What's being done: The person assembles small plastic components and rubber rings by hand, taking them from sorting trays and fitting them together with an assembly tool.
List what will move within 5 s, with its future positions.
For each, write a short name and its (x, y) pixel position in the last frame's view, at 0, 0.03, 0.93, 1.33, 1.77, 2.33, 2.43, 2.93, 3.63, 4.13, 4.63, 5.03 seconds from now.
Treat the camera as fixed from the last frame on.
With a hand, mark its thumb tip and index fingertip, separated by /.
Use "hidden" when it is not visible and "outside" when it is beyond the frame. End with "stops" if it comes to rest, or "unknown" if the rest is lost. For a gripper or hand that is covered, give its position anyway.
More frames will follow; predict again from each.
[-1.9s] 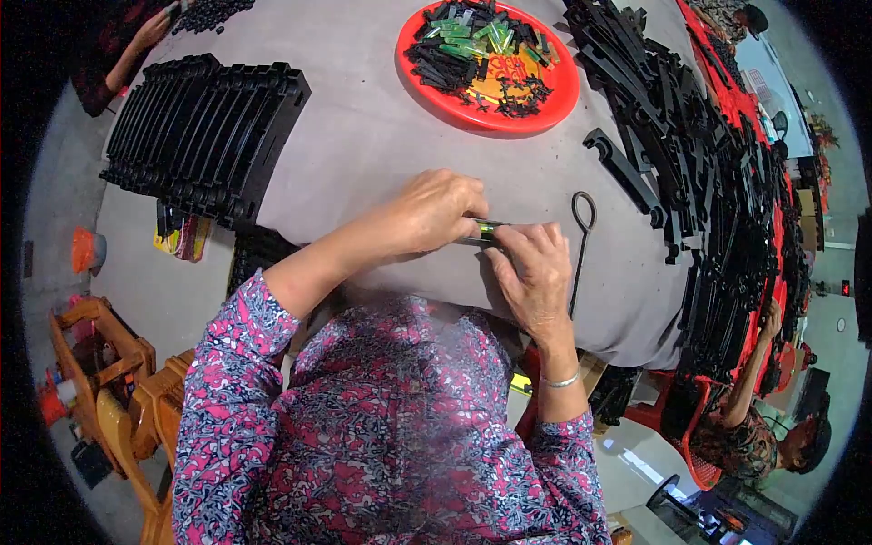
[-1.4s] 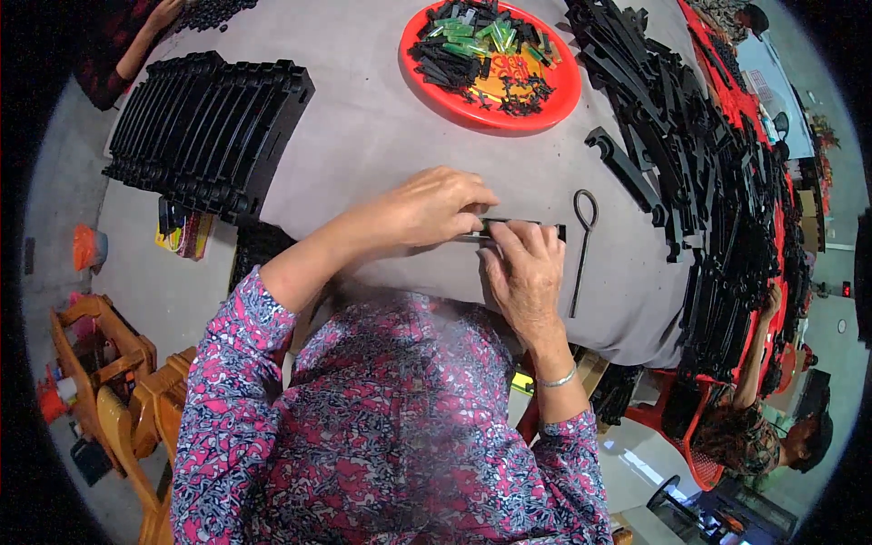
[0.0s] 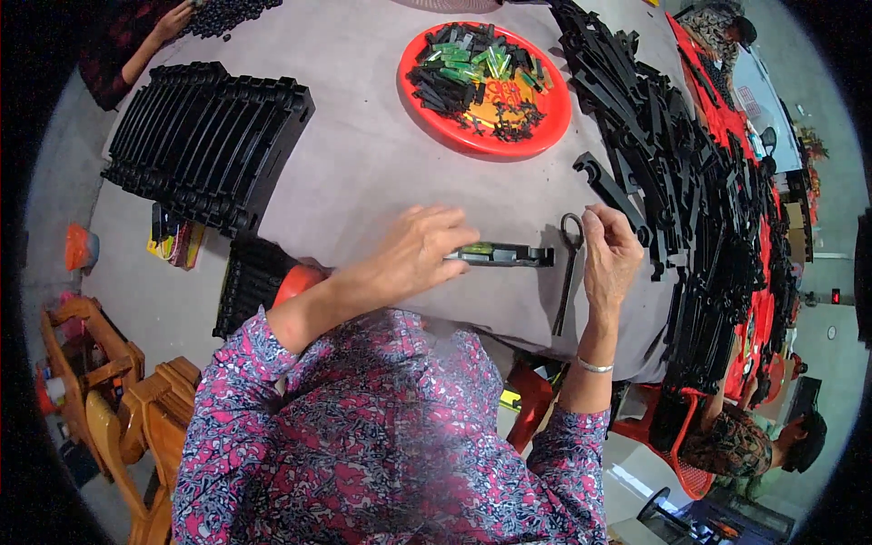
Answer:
small black plastic cover strip: hidden hidden hidden hidden (480, 113) (519, 258) (506, 260) (496, 256) (478, 256) (479, 255) (484, 254) (486, 253)
left hand: (458, 265)/(468, 238) (459, 266)/(468, 241) (459, 270)/(472, 249) (461, 269)/(475, 243) (462, 269)/(472, 246) (467, 274)/(480, 236) (478, 281)/(492, 239) (482, 261)/(487, 243) (453, 273)/(454, 249) (455, 270)/(461, 239) (449, 276)/(467, 248) (443, 277)/(472, 257)
right hand: (590, 215)/(590, 213) (590, 212)/(590, 209) (441, 110)/(445, 100) (447, 110)/(452, 103) (488, 123)/(491, 121) (536, 261)/(528, 254) (524, 268)/(518, 261) (506, 253)/(505, 256) (498, 248)/(501, 267) (500, 248)/(509, 264) stops

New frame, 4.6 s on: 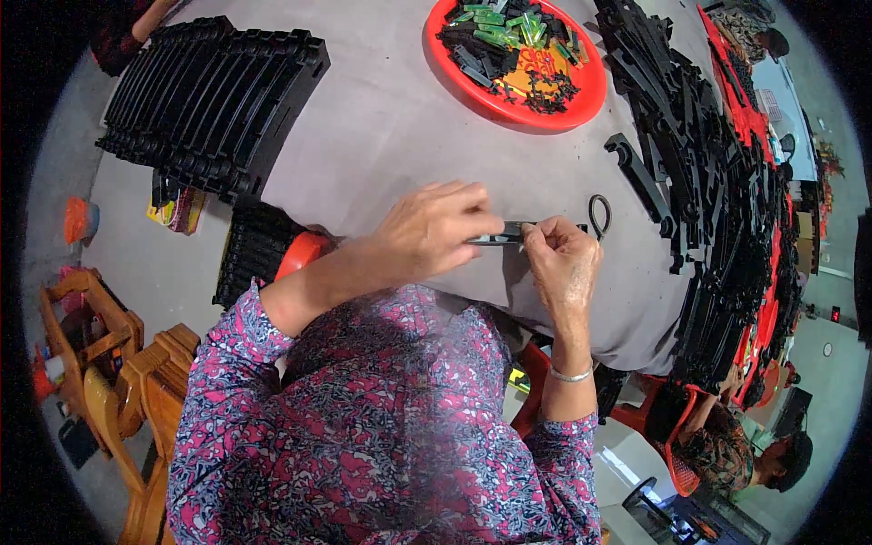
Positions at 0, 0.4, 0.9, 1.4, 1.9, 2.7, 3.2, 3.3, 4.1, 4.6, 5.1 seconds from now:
long black plastic handle housing: (501, 237) (506, 235) (507, 232) (506, 232) (513, 229) (510, 228) (513, 229) stops
metal rod tool with loop handle: (597, 249) (597, 249) (597, 249) (597, 249) (597, 249) (622, 247) (611, 240) (614, 240) (611, 222) (610, 223) (604, 226)
left hand: (469, 252)/(492, 223) (462, 252)/(495, 232) (460, 252)/(495, 230) (465, 255)/(498, 233) (483, 251)/(509, 229) stops
right hand: (531, 227)/(536, 239) (531, 227)/(535, 238) (510, 246)/(527, 230) (513, 252)/(522, 229) (572, 244)/(582, 225) (635, 208)/(625, 209) (663, 201)/(628, 221) (668, 202)/(628, 227) (645, 194)/(610, 228) (635, 196)/(607, 231) (603, 201)/(582, 236)

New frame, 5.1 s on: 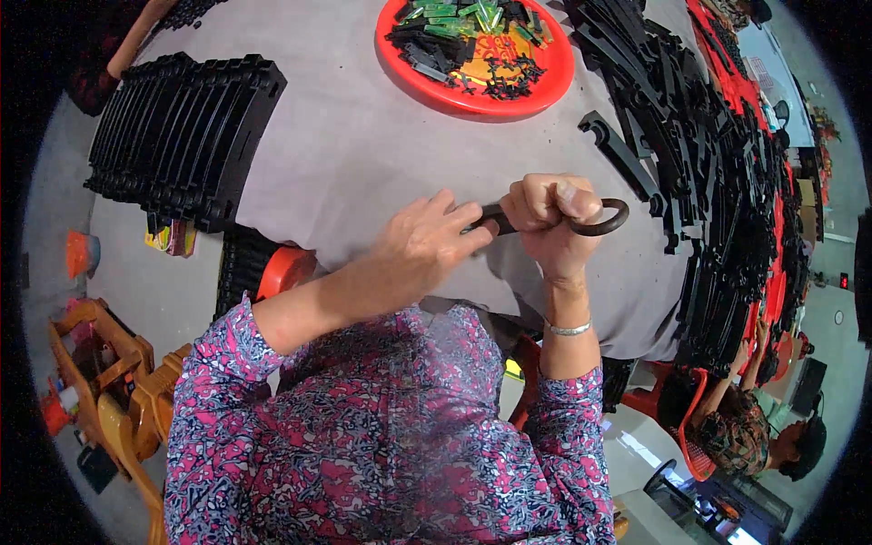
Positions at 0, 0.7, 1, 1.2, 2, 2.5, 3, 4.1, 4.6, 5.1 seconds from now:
long black plastic handle housing: (490, 221) (498, 223) (497, 223) (496, 223) (497, 225) (496, 223) (499, 225) (501, 226) (477, 238) (474, 228)
metal rod tool with loop handle: (559, 214) (585, 208) (583, 208) (583, 206) (588, 207) (579, 207) (590, 203) (593, 204) (654, 227) (568, 241)
left hand: (458, 252)/(483, 230) (458, 246)/(489, 224) (457, 244)/(489, 224) (457, 243)/(490, 224) (459, 244)/(488, 225) (460, 246)/(482, 223) (461, 243)/(490, 224) (461, 240)/(489, 222) (446, 225)/(469, 217) (457, 193)/(482, 174)
right hand: (567, 185)/(554, 225) (615, 177)/(586, 215) (609, 177)/(585, 214) (607, 178)/(585, 214) (616, 182)/(589, 214) (608, 178)/(581, 214) (620, 177)/(592, 212) (624, 177)/(597, 211) (699, 194)/(665, 229) (605, 197)/(578, 243)

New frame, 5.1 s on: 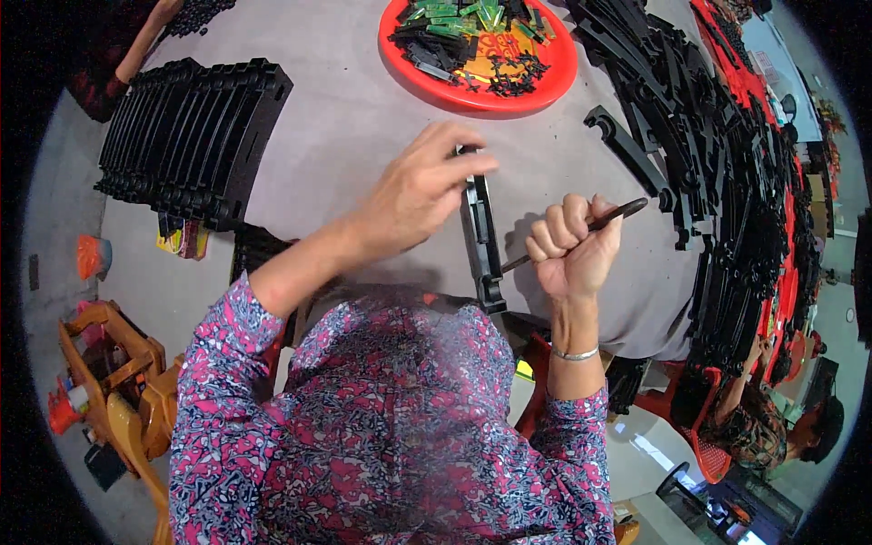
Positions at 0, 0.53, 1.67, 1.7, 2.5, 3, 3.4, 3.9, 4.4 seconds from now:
metal rod tool with loop handle: (575, 236) (586, 236) (566, 144) (566, 144) (569, 144) (564, 142) (559, 142) (556, 138) (564, 142)
left hand: (462, 190)/(487, 170) (464, 257)/(472, 210) (474, 290)/(502, 244) (474, 290)/(502, 244) (474, 288)/(502, 242) (475, 290)/(502, 242) (474, 289)/(502, 244) (478, 300)/(502, 248) (479, 296)/(503, 248)
right hand: (612, 191)/(586, 238) (630, 196)/(604, 237) (575, 105)/(569, 156) (574, 105)/(568, 156) (574, 106)/(570, 154) (567, 99)/(565, 150) (563, 104)/(563, 153) (571, 89)/(561, 143) (593, 93)/(575, 142)

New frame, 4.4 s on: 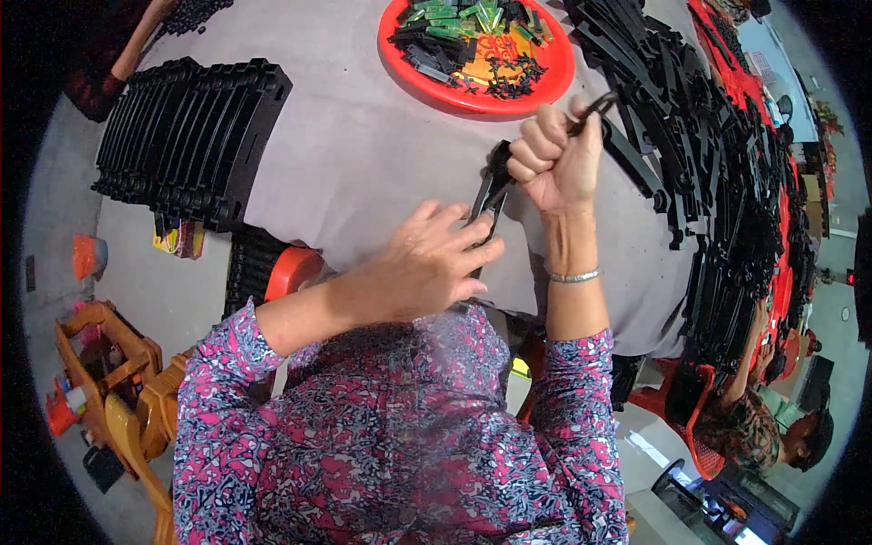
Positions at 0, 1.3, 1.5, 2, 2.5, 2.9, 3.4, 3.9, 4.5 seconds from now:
long black plastic handle housing: (482, 218) (483, 225) (484, 223) (488, 221) (482, 232) (370, 165) (288, 150) (303, 144) (309, 137)
metal rod tool with loop handle: (559, 143) (557, 214) stops
left hand: (475, 294)/(499, 247) (479, 190)/(512, 178) (479, 188)/(510, 176) (479, 191)/(507, 179) (467, 196)/(497, 177) (415, 344)/(435, 337) (410, 353)/(424, 355) (416, 344)/(431, 344) (407, 327)/(436, 319)
right hand: (588, 95)/(570, 144) (490, 241)/(500, 205) (489, 239)/(499, 206) (491, 238)/(498, 205) (502, 247)/(512, 231) (395, 194)/(404, 176) (300, 156)/(322, 138) (318, 146)/(340, 122) (547, 116)/(559, 102)

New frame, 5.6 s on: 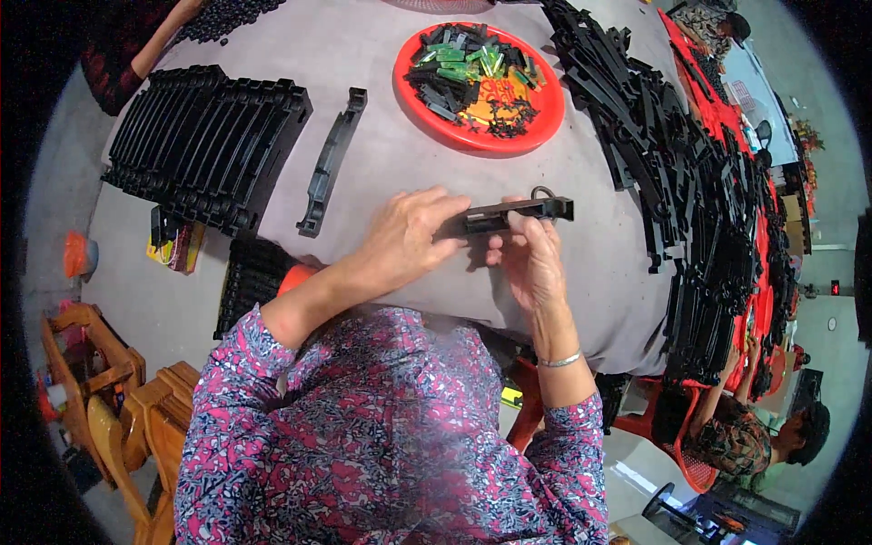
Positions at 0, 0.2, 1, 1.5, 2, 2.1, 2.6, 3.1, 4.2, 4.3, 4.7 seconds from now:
long black plastic handle housing: (488, 217) (476, 233) (477, 248) stops
small translucent green insert: hidden hidden hidden (496, 68) (526, 148) (527, 193) (490, 243) (487, 240) (485, 235) (485, 235) (478, 238)
left hand: (458, 243)/(463, 202) (446, 243)/(457, 212) (456, 258)/(467, 230) (456, 264)/(473, 235) (458, 260)/(470, 229) (461, 259)/(471, 227) (461, 261)/(469, 229) (470, 247)/(471, 234) (473, 238)/(467, 232) (473, 237)/(469, 230) (457, 257)/(464, 227)
right hand: (517, 215)/(511, 206) (583, 218)/(580, 210) (513, 71)/(517, 70) (492, 73)/(501, 65) (538, 154)/(533, 149) (545, 198)/(537, 190) (512, 251)/(513, 243) (503, 244)/(506, 241) (492, 267)/(491, 240) stops

